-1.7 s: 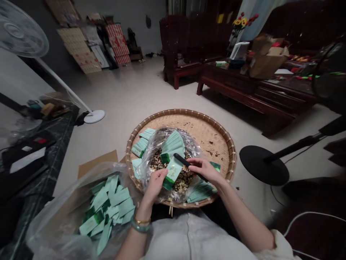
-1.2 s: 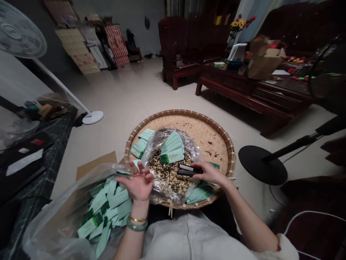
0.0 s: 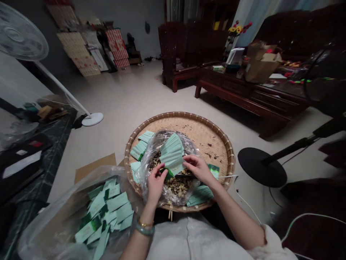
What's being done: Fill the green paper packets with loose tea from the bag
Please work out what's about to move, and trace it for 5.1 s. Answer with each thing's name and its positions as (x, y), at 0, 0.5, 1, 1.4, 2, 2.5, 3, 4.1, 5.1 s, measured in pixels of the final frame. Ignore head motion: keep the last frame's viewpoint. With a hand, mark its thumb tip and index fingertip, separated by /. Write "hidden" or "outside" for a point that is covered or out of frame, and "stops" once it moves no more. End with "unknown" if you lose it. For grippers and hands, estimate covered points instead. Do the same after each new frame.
green paper packet: (174, 169) (174, 172) (168, 160) (170, 168) (173, 170) (173, 171) (176, 167) (172, 175) (163, 173)
left hand: (167, 170)/(164, 163) (167, 172)/(166, 169) (161, 163)/(160, 162) (165, 167)/(164, 166) (166, 168)/(164, 169) (167, 170)/(165, 170) (170, 171)/(170, 175) (169, 179)/(172, 169) (162, 177)/(160, 167)
right hand: (183, 163)/(181, 160) (183, 164)/(179, 155) (175, 159)/(173, 148) (179, 157)/(178, 154) (183, 160)/(180, 153) (180, 162)/(183, 164) (183, 166)/(178, 170) (191, 167)/(181, 170) (177, 192)/(168, 181)

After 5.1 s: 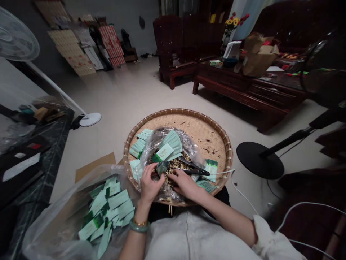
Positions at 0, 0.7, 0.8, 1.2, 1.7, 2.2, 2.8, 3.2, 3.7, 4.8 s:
green paper packet: (161, 169) (162, 170) (163, 169) (166, 170) (167, 171) (167, 170) (169, 170) (169, 169) (170, 168) (166, 171)
left hand: (160, 173)/(158, 164) (162, 173)/(159, 164) (162, 174)/(159, 163) (166, 174)/(165, 164) (170, 174)/(166, 159) (169, 173)/(170, 161) (163, 165)/(171, 162) (162, 167)/(169, 167) (166, 167)/(170, 165) (163, 169)/(168, 168)
right hand: (176, 187)/(167, 178) (175, 172)/(173, 170) (176, 169)/(174, 167) (172, 165)/(169, 164) (170, 165)/(167, 163) (172, 165)/(170, 162) (172, 165)/(170, 163) (173, 157)/(168, 159) (176, 160)/(167, 158) (178, 174)/(174, 172)

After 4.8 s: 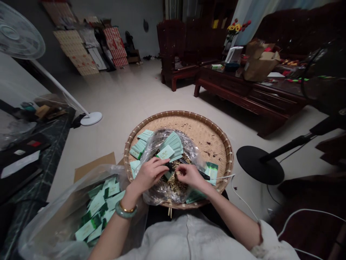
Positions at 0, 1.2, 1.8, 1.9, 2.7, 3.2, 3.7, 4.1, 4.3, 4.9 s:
black handheld heat sealer: (200, 174) (200, 174) (200, 174) (200, 174) (200, 174) (200, 174) (200, 174) (200, 174) (200, 174) (187, 169)
green paper packet: (168, 173) (169, 173) (169, 172) (170, 172) (169, 167) (172, 178) (175, 178) (174, 183) (176, 184) (168, 174)
left hand: (164, 171)/(169, 170) (164, 174)/(168, 174) (166, 173)/(167, 173) (167, 172)/(169, 172) (170, 173)/(169, 155) (174, 173)/(173, 171) (174, 172)/(175, 175) (173, 171)/(175, 171) (182, 180)/(183, 179) (173, 173)/(174, 173)
right hand: (178, 176)/(175, 174) (177, 161)/(175, 162) (174, 169)/(171, 164) (171, 176)/(168, 169) (176, 165)/(173, 165) (172, 166)/(178, 174) (177, 162)/(178, 169) (175, 167)/(175, 171) (175, 167)/(176, 170) (188, 175)/(185, 163)

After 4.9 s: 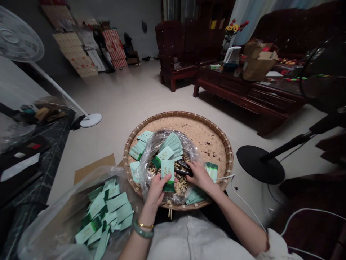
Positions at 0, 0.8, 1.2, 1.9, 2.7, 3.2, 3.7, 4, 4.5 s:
black handheld heat sealer: (187, 170) (180, 168) (180, 166) (184, 166) (187, 167) (190, 178) stops
green paper packet: (168, 176) (172, 181) (172, 180) (171, 179) (163, 174) (173, 177) (177, 177) (109, 175) (111, 191)
green paper packet: (163, 155) (163, 155) (163, 155) (163, 155) (163, 155) (163, 155) (163, 155) (163, 155) (166, 163)
left hand: (173, 174)/(174, 174) (178, 181)/(177, 180) (171, 175)/(175, 180) (170, 175)/(172, 177) (161, 171)/(162, 171) (170, 176)/(172, 178) (172, 178)/(174, 183) (139, 185)/(144, 165) (158, 169)/(151, 162)
right hand: (189, 176)/(185, 164) (181, 170)/(176, 165) (181, 168)/(176, 165) (184, 168)/(180, 162) (187, 169)/(183, 163) (181, 163)/(177, 162) (183, 158)/(182, 165) (180, 153)/(177, 153) (176, 158)/(173, 150)

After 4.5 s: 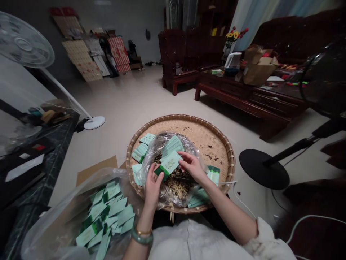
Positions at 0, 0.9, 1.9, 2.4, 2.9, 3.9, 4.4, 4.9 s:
green paper packet: (169, 165) (171, 171) (173, 172) (172, 176) (163, 171) stops
left hand: (161, 171)/(154, 164) (168, 174)/(167, 171) (167, 177)/(159, 165) (171, 182)/(173, 167) (164, 175)/(161, 163) stops
right hand: (178, 160)/(176, 153) (181, 169)/(179, 170) (182, 166)/(184, 176) (178, 176)/(173, 178) (180, 185)/(174, 183) (175, 188)/(167, 182) (175, 192)/(172, 182) (175, 189)/(168, 181)

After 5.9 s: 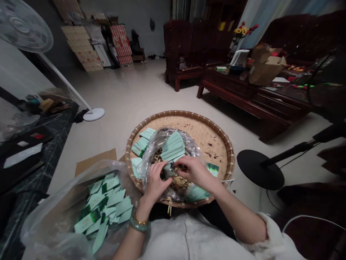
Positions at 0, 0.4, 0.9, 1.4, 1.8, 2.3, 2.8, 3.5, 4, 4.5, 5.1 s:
green paper packet: (168, 170) (169, 171) (168, 170) (168, 172) (168, 171) (168, 170) (170, 168) (175, 176) (177, 185) (175, 178) (171, 177)
left hand: (169, 176)/(170, 162) (170, 175)/(170, 162) (169, 175)/(168, 162) (169, 176)/(169, 164) (169, 175)/(167, 162) (169, 175)/(167, 162) (173, 177)/(167, 160) (172, 176)/(172, 170) (179, 172)/(181, 177) (182, 176)/(181, 174) (177, 175)/(177, 173)
right hand: (180, 171)/(174, 169) (177, 171)/(168, 165) (178, 165)/(171, 163) (174, 176)/(171, 176) (177, 175)/(175, 170) (176, 170)/(171, 165) (180, 169)/(178, 170) (181, 167)/(184, 168) (181, 171)/(183, 172) (191, 173)/(190, 164) (202, 178)/(197, 168)

